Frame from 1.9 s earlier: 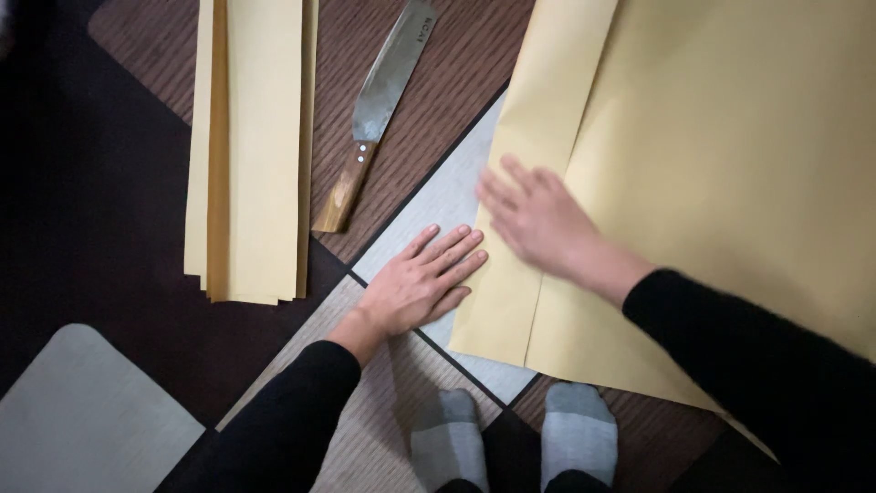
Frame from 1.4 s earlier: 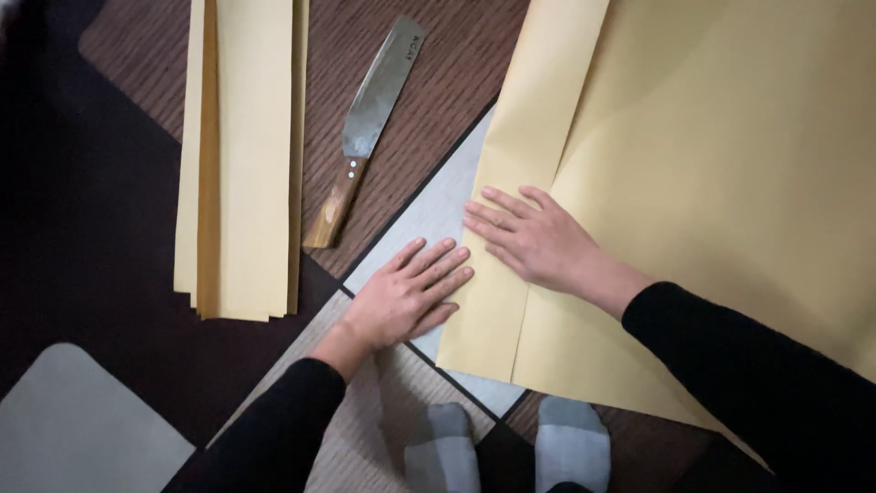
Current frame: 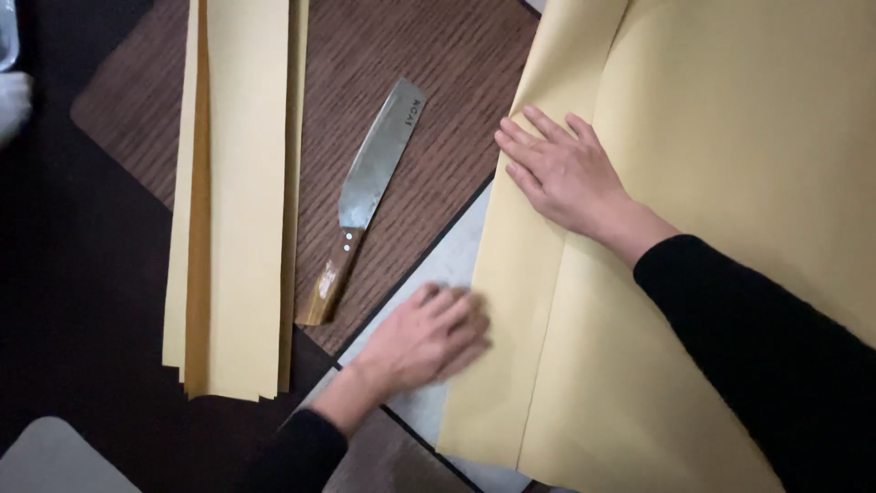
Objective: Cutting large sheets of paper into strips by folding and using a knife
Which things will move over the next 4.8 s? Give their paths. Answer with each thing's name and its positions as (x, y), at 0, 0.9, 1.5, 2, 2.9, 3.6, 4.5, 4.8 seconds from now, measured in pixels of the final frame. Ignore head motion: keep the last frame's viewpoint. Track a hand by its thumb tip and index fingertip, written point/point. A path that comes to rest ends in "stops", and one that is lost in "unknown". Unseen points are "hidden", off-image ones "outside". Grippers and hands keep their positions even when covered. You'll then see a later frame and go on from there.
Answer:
large yellow paper sheet: (684, 205) (702, 202) (699, 203) (698, 199) (707, 194) (707, 184) (703, 175) (695, 175)
left hand: (485, 343)/(480, 321) (501, 229)/(517, 168) (496, 235)/(515, 177) (497, 231)/(516, 174) (504, 227)/(520, 168) (507, 222)/(519, 164) stops
right hand: (510, 168)/(496, 140) (518, 175)/(506, 140) (528, 170)/(509, 131) (548, 100)/(532, 58) (529, 107)/(526, 60) (542, 19)/outside outside outside

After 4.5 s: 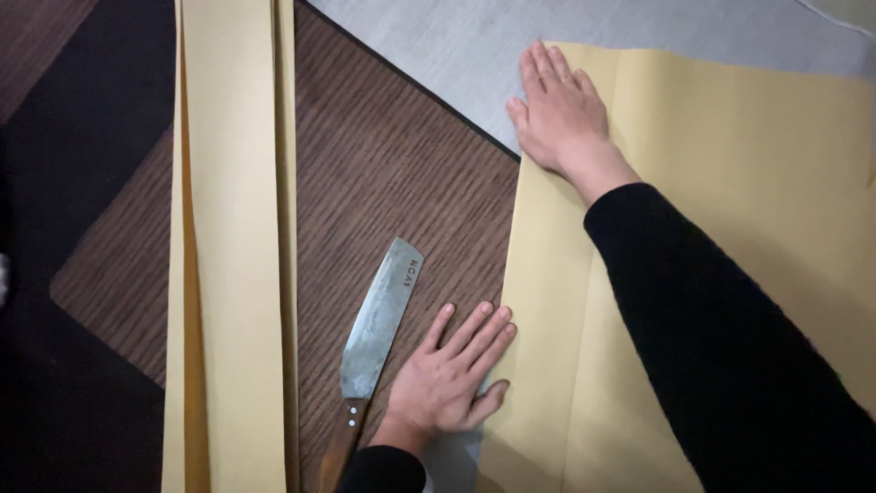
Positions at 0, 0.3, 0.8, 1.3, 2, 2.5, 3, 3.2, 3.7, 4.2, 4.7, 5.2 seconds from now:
knife with wooden handle: (364, 363) (364, 363) (364, 363) (364, 363) (364, 363) (364, 363) (364, 363) (364, 363) (363, 377) outside outside outside
large yellow paper sheet: (705, 322) (687, 320) (689, 353) (696, 424) (729, 490) outside outside stops
left hand: (504, 384)/(511, 321) (504, 382)/(509, 321) (509, 388)/(513, 325) (498, 400)/(498, 335) outside outside/(498, 490) outside/(470, 487) outside (377, 461)/(342, 416) outside outside outside
right hand: (513, 97)/(527, 51) (512, 91)/(525, 44) (488, 150)/(517, 99) (450, 272)/(478, 216) (435, 370)/(459, 305) (497, 430)/(498, 364) (520, 452)/(513, 387) (520, 454)/(513, 386) (520, 458)/(513, 390) (517, 464)/(511, 399) (519, 458)/(509, 397) (521, 465)/(512, 402)

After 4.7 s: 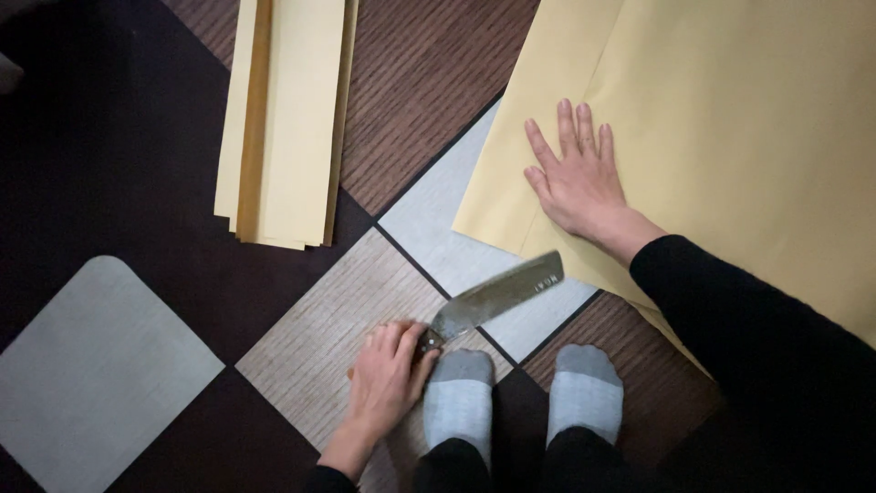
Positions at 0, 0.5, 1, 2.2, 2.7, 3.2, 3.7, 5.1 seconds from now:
knife with wooden handle: (456, 318) (449, 308) (430, 297) (421, 298) (421, 291) (426, 277) (425, 263) (431, 251)
left hand: (437, 349)/(421, 322) (437, 347)/(416, 324) (424, 340)/(403, 320) (413, 342)/(390, 320) (416, 330)/(394, 313) (419, 316)/(400, 298) (424, 302)/(404, 286) (425, 289)/(404, 273)
right hand: (529, 168)/(532, 121) (530, 173)/(534, 125) (529, 177)/(534, 131) (530, 181)/(537, 134) (529, 183)/(536, 134) (530, 183)/(537, 135) (527, 184)/(530, 140) (523, 208)/(529, 157)

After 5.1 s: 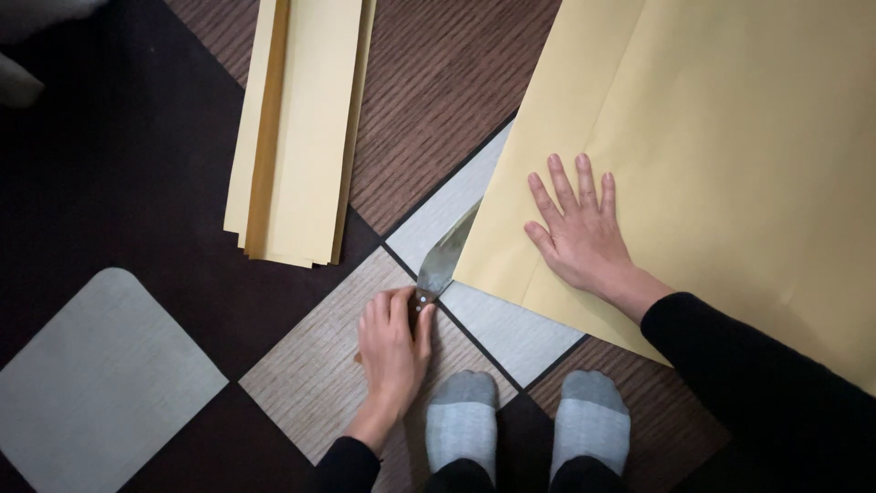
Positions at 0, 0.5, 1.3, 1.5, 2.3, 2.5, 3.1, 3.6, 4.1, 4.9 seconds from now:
knife with wooden handle: (438, 268) (443, 247) (443, 243) (445, 235) (455, 189) (456, 185) (456, 185) (456, 185) (449, 191) (451, 198)
large yellow paper sheet: (691, 153) (694, 152) (690, 149) (705, 105) stops
left hand: (431, 304)/(411, 288) (440, 280)/(420, 266) (438, 281)/(418, 265) (440, 270)/(420, 255) (445, 229)/(427, 209) (469, 234)/(469, 207) (497, 254)/(493, 214) (496, 257)/(491, 219) (442, 236)/(418, 195) (439, 240)/(422, 216)
right hand: (530, 226)/(537, 175) (529, 225)/(532, 178) (525, 239)/(528, 193) (523, 237)/(526, 193) (522, 235)/(524, 191) (522, 234)/(524, 190) (539, 179)/(553, 136) (543, 62)/(550, 10) (547, 58)/outside (548, 54)/outside

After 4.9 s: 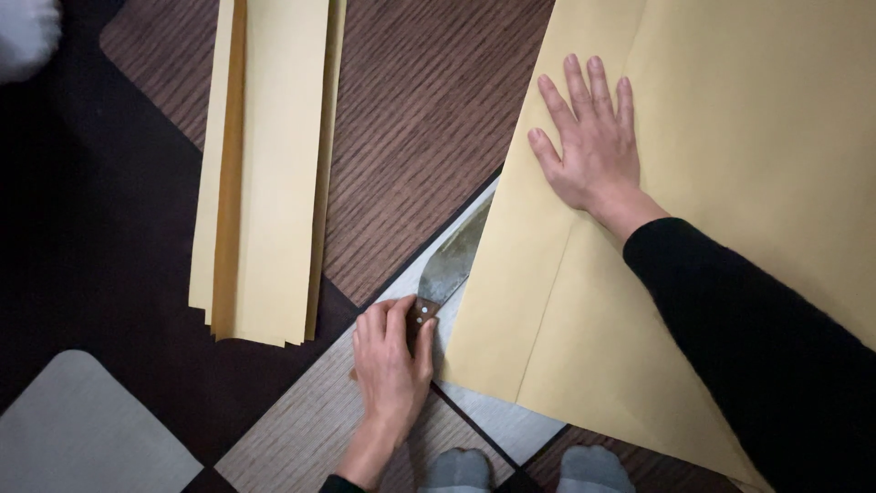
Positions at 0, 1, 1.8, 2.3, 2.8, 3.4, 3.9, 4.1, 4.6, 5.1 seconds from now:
knife with wooden handle: (441, 279) (452, 232) (462, 186) (467, 154) (472, 136) (484, 127) (494, 99) (500, 83) (507, 54) (519, 15)
left hand: (429, 322)/(411, 297) (439, 275)/(422, 251) (449, 228)/(429, 205) (453, 205)/(436, 176) (458, 189)/(441, 161) (475, 180)/(457, 151) (480, 155)/(463, 125) (487, 140)/(467, 111) (492, 111)/(472, 82) (503, 75)/(483, 44)
right hand: (536, 133)/(547, 77) (538, 126)/(549, 70) (539, 125)/(562, 62) (536, 124)/(562, 58) (536, 124)/(563, 56) (538, 123)/(565, 56) (537, 123)/(564, 58) (537, 122)/(566, 54) (538, 117)/(568, 51) (538, 115)/(571, 44)

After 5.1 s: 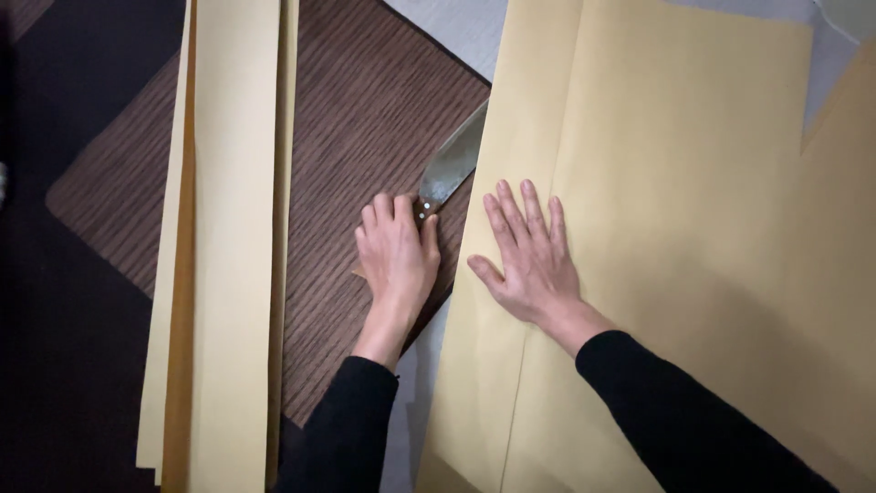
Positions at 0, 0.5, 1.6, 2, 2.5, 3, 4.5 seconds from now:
knife with wooden handle: (441, 179) (452, 185) (459, 136) (466, 99) (470, 72) (479, 48) (408, 251)
yellow paper strip: hidden hidden (504, 226) (504, 226) (504, 226) (504, 226) (531, 250)
left hand: (436, 224)/(414, 203) (447, 232)/(426, 210) (456, 185)/(435, 162) (460, 147)/(439, 127) (464, 121)/(442, 103) (466, 94)/(449, 75) (407, 303)/(384, 289)
right hand: (472, 258)/(489, 196) (471, 259)/(491, 197) (472, 258)/(495, 193) (469, 254)/(496, 188) (465, 253)/(494, 187) (469, 250)/(496, 186) (495, 247)/(502, 243)

